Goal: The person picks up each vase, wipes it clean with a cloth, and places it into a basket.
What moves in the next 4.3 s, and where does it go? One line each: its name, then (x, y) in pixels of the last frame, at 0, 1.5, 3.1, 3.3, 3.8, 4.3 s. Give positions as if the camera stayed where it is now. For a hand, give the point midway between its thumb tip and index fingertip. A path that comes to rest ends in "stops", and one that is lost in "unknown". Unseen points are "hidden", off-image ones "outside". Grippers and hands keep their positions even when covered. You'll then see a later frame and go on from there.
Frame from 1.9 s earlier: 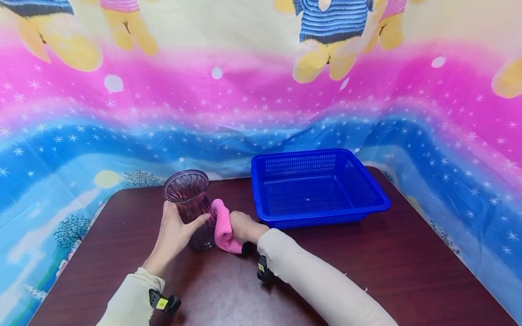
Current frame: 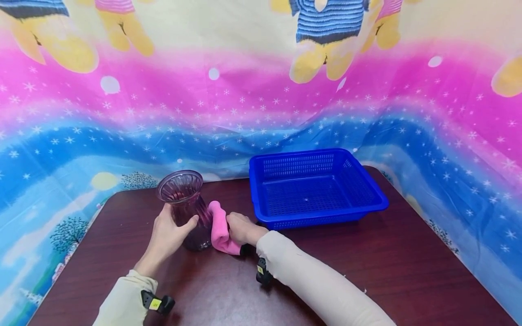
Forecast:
pink cloth: (220, 230) (218, 230) (207, 215) stops
right hand: (232, 232) (229, 232) (218, 213) stops

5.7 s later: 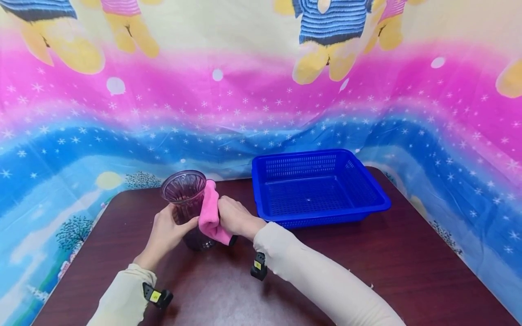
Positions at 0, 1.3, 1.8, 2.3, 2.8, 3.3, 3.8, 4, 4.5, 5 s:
pink cloth: (210, 215) (216, 223) (218, 226) stops
right hand: (221, 219) (226, 229) (229, 231) (230, 235) (232, 236) (232, 237) (232, 235) stops

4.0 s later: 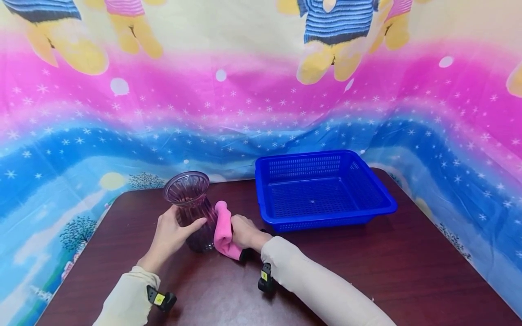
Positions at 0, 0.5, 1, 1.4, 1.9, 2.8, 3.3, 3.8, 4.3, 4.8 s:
pink cloth: (224, 232) (223, 231) (223, 230) (222, 229) (219, 225) (215, 221) (212, 216) (212, 213) stops
right hand: (235, 237) (235, 235) (234, 234) (233, 233) (230, 228) (226, 219) (224, 214) stops

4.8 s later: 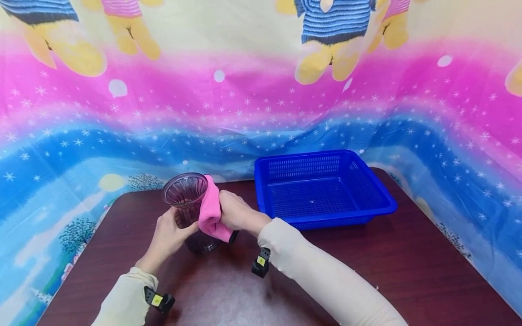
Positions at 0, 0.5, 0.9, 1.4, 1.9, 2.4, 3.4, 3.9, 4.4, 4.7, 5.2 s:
pink cloth: (211, 211) (211, 212) (211, 211) (212, 212) (213, 213) (215, 216) (217, 222) (219, 225) (221, 228) (223, 230) (224, 232)
right hand: (221, 213) (221, 215) (220, 216) (221, 216) (221, 216) (222, 221) (226, 227) (229, 230) (231, 233) (232, 236) (234, 237)

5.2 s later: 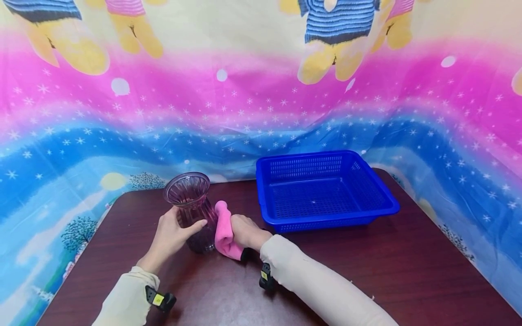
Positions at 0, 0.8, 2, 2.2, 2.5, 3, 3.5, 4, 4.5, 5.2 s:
pink cloth: (225, 232) (225, 233) (225, 233) (225, 231) (223, 229) (220, 225) (216, 221) (213, 215) stops
right hand: (235, 238) (235, 239) (236, 234) (236, 233) (234, 230) (231, 226) (227, 219) (224, 213) stops

